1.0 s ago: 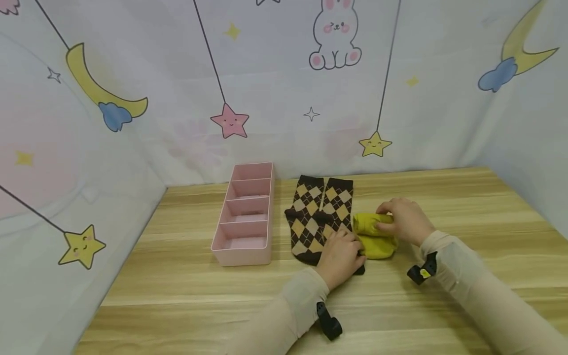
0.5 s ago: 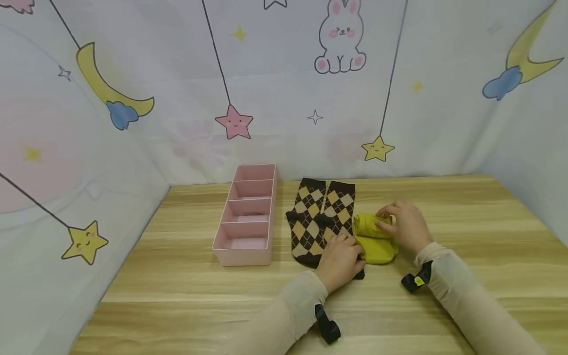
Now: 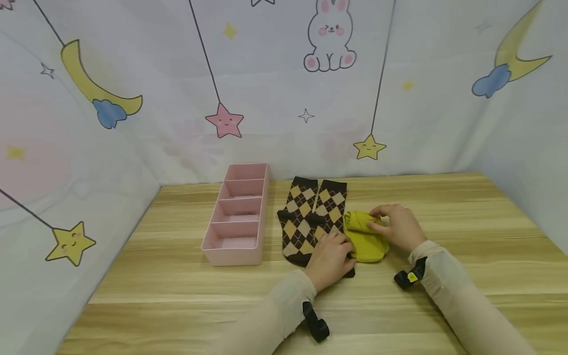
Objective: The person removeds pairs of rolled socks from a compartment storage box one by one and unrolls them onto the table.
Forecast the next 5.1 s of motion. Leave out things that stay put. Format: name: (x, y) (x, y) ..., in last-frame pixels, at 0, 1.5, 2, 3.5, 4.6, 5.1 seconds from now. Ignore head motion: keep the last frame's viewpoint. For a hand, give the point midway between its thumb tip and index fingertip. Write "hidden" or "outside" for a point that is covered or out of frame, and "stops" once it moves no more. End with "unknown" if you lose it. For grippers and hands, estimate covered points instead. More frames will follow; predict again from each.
right hand: (362, 218) (363, 204) (362, 200) (360, 200) (365, 193) (364, 193)

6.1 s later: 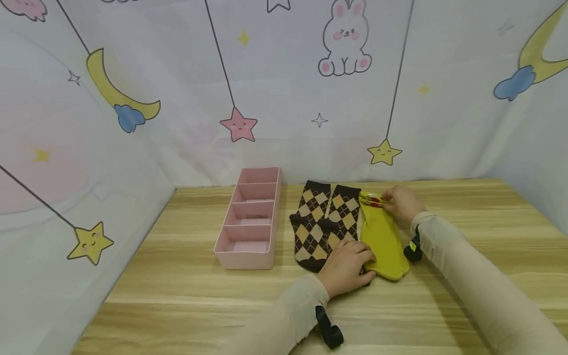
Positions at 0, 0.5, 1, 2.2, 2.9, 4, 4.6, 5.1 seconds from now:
yellow sock with bear picture: (382, 238) (384, 236) (383, 233) (383, 232) (383, 233) (388, 227) (401, 226) (416, 230)
right hand: (375, 202) (379, 196) (377, 188) (378, 187) (378, 188) (388, 181) (399, 182) (410, 184)

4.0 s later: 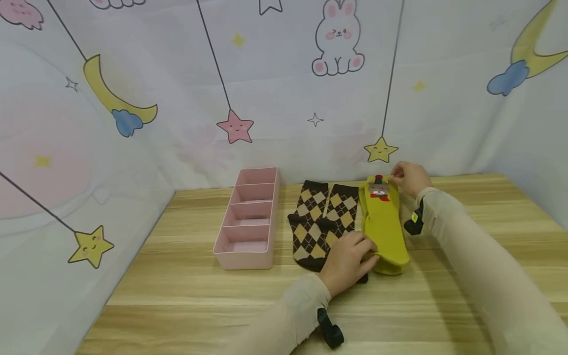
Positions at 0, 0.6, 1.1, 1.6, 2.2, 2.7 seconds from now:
yellow sock with bear picture: (385, 224) (398, 223) (413, 227) (419, 232) (420, 240) (421, 241)
left hand: (372, 252) (386, 255) (403, 262) (412, 270) (412, 276) (413, 277)
right hand: (385, 178) (395, 179) (407, 181) (410, 186) (409, 192) (408, 191)

